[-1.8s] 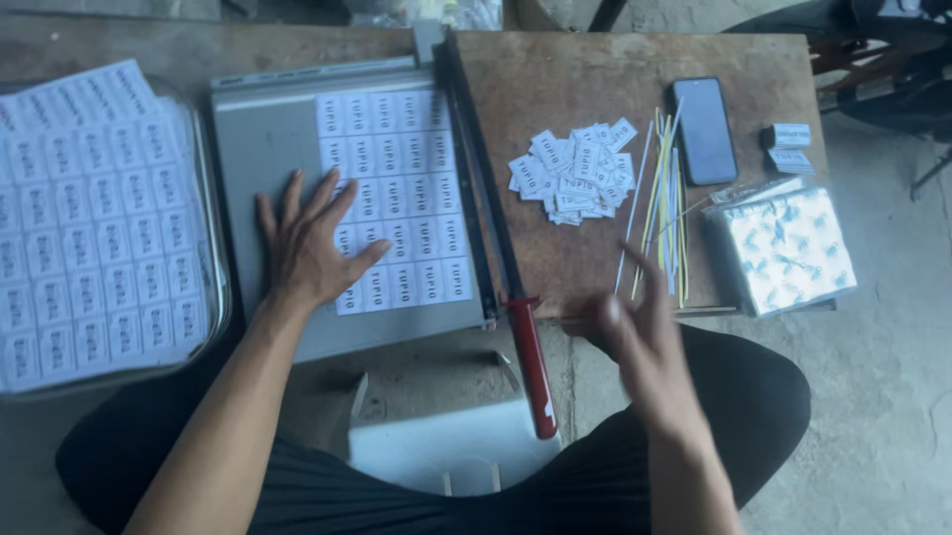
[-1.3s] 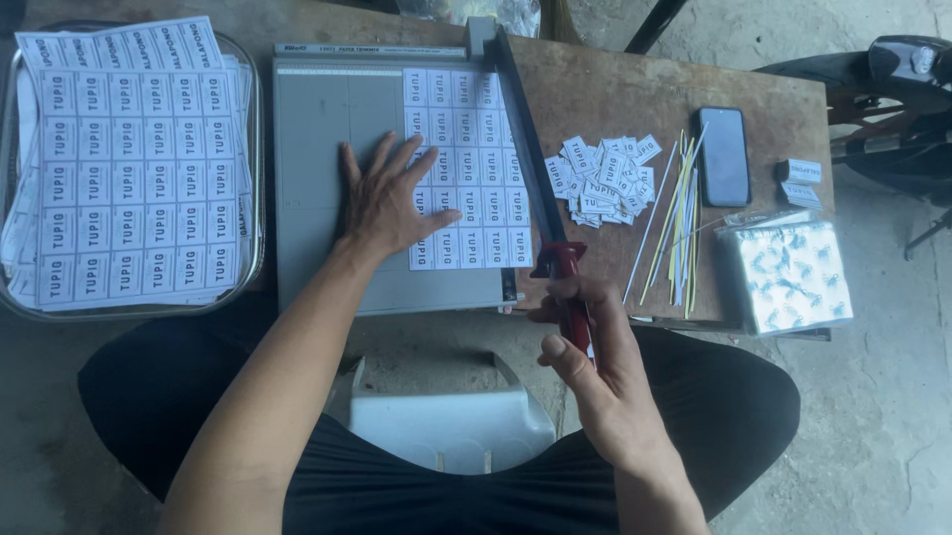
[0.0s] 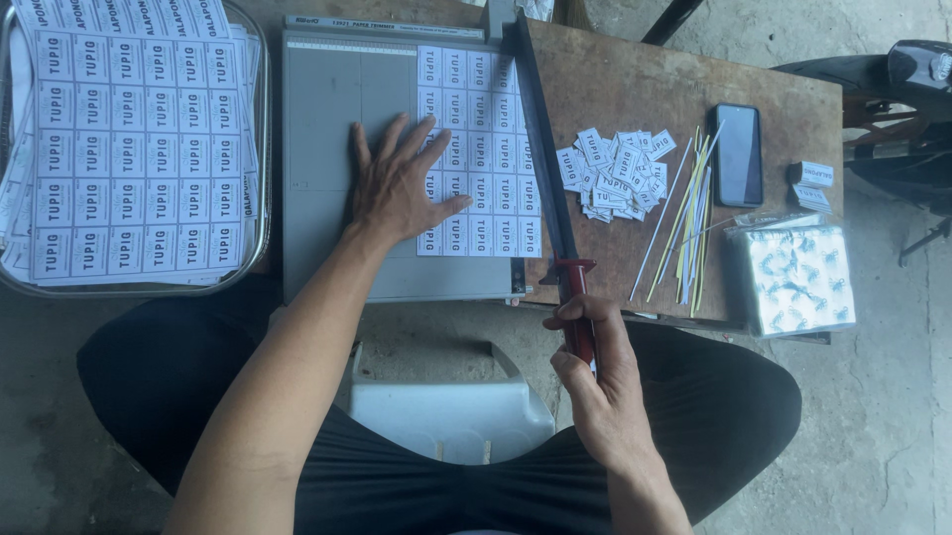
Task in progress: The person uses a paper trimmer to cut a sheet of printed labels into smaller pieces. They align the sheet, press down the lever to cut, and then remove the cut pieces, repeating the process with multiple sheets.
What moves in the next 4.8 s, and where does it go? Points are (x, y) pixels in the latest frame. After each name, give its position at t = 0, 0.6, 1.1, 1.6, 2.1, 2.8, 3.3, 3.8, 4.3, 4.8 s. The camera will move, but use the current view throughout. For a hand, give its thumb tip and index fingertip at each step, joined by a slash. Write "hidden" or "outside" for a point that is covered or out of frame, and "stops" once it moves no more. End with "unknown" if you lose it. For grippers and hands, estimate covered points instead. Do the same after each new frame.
paper trimmer lever with red handle: (558, 215) (556, 216) (554, 211) (531, 215) (565, 227) stops
sheet of TUPIG labels: (479, 152) (479, 152) (480, 151) (469, 147) (468, 155) (470, 158) (479, 174) (465, 182) (469, 180) (461, 169)
label strip with yellow backing: hidden hidden hidden hidden (535, 188) (518, 164) (530, 132) (542, 101) (537, 118) (536, 146)
left hand: (468, 209)/(445, 138) (470, 220)/(448, 139) (480, 222)/(448, 137) (475, 220)/(450, 134) (469, 192)/(442, 139) (464, 192)/(446, 141) (469, 201)/(458, 149) (459, 208)/(451, 160) (462, 204)/(453, 156) (448, 190)/(441, 154)
right hand: (562, 360)/(563, 316) (561, 360)/(562, 313) (559, 357)/(562, 309) (523, 361)/(520, 331) (521, 262)/(564, 237) (522, 185)/(539, 171) (542, 155)/(562, 120) (542, 144)/(561, 99) (544, 131)/(539, 108) (529, 147)/(531, 131)

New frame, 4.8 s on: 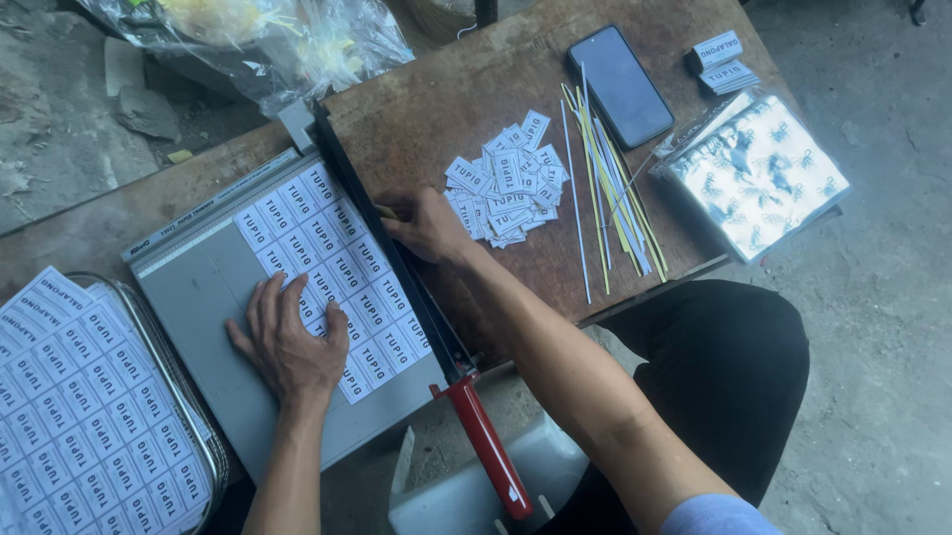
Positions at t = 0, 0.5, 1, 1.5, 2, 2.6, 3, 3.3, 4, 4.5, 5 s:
paper trimmer lever with red handle: (425, 317) (425, 317) (342, 346) (346, 340) (347, 343) (327, 367) (364, 329) (348, 337) (373, 312) stops
sheet of TUPIG labels: (333, 281) (337, 277) (336, 252) (334, 249) (335, 246) (334, 249) (336, 252) (326, 255) (316, 257) (317, 260) (328, 261)
label strip with yellow backing: hidden hidden hidden hidden hidden hidden hidden (391, 267) (380, 242) (360, 230) hidden
left hand: (334, 309)/(306, 282) (335, 312)/(298, 272) (359, 303)/(304, 255) (360, 299)/(303, 252) (364, 299)/(306, 249) (379, 311)/(305, 249) (381, 311)/(308, 250) (373, 307)/(303, 247) (337, 281)/(287, 249) (339, 284)/(291, 252) (345, 287)/(299, 253)
right hand: (378, 222)/(374, 200) (486, 249)/(473, 193) (411, 464)/(410, 421) (445, 465)/(423, 426) (459, 461)/(433, 424) (454, 462)/(426, 425) (486, 438)/(467, 415) (476, 429)/(461, 407) (390, 298)/(410, 296) (362, 262)/(375, 235) (372, 198)/(349, 149)

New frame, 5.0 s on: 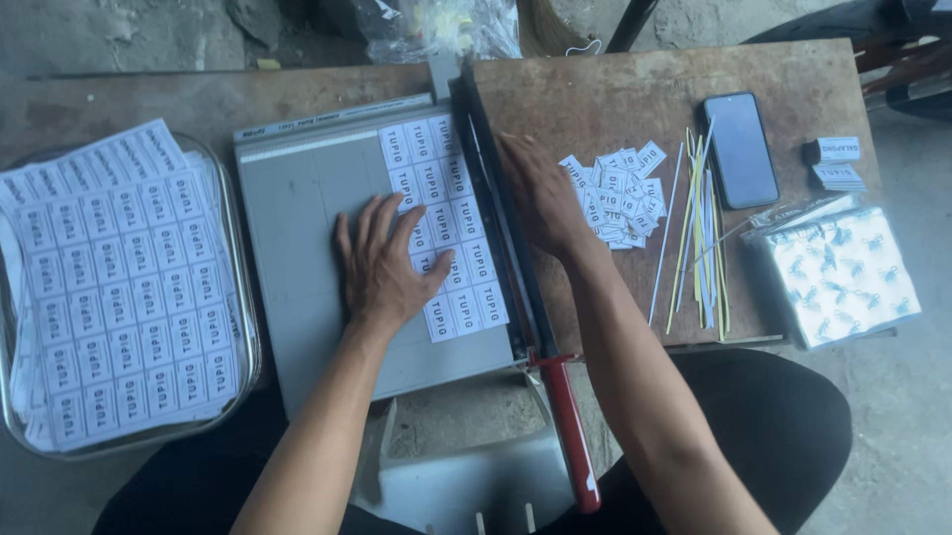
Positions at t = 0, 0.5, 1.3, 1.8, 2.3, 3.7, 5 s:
paper trimmer lever with red handle: (530, 297) (530, 297) (494, 306) (499, 306) (499, 305) (473, 297) (523, 297)
sheet of TUPIG labels: (443, 227) (440, 229) (455, 231) (458, 221) (456, 218) (433, 221) (412, 241)
label strip with yellow backing: hidden hidden hidden hidden hidden (468, 229) (498, 223)
left hand: (449, 257)/(419, 210) (448, 261)/(418, 214) (462, 280)/(426, 213) (467, 273)/(431, 205) (467, 285)/(433, 209) (459, 287)/(422, 208) (419, 273)/(404, 225)
right hand: (507, 185)/(507, 133) (530, 143)/(519, 116) (545, 466)/(521, 386) (536, 480)/(530, 423) (542, 470)/(533, 421) (537, 436)/(524, 414) (521, 237)/(527, 229)

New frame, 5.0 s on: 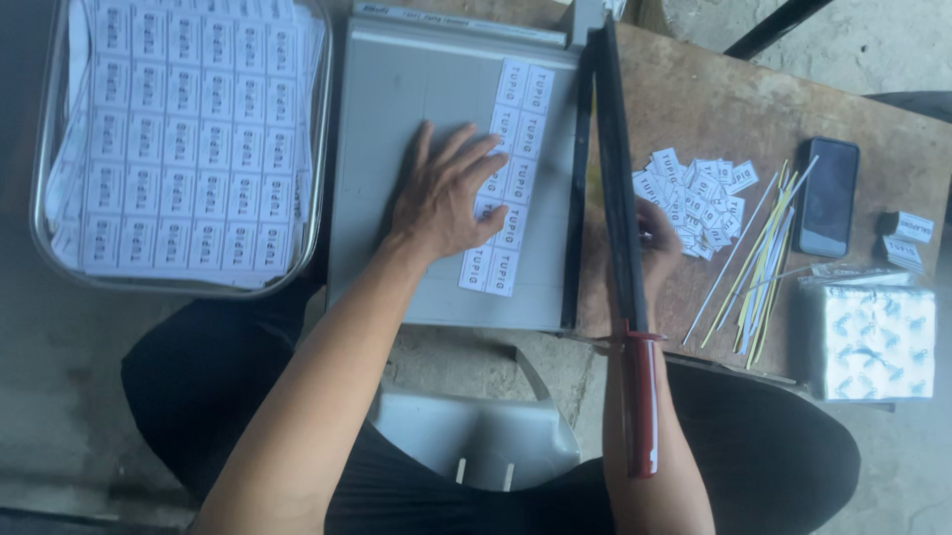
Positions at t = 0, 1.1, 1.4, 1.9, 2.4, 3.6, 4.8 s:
paper trimmer lever with red handle: (628, 260) (628, 260) (628, 260) (612, 245) (604, 256) (598, 255) (619, 237)
sheet of TUPIG labels: (506, 177) (516, 190) (522, 183) (556, 177) (560, 176) (559, 175) (488, 153)
label strip with yellow backing: (597, 186) (664, 124) hidden hidden hidden hidden hidden
left hand: (501, 212)/(502, 158) (485, 223)/(512, 170) (500, 216)/(512, 162) (548, 220)/(543, 158) (553, 219)/(548, 157) (538, 259)/(522, 177) (504, 224)/(487, 179)
right hand: (618, 206)/(622, 201) (665, 143)/(666, 122) (688, 269)/(721, 234) (622, 399)/(607, 357) (591, 421)/(597, 388) (586, 408)/(589, 374) (582, 272)/(603, 269)

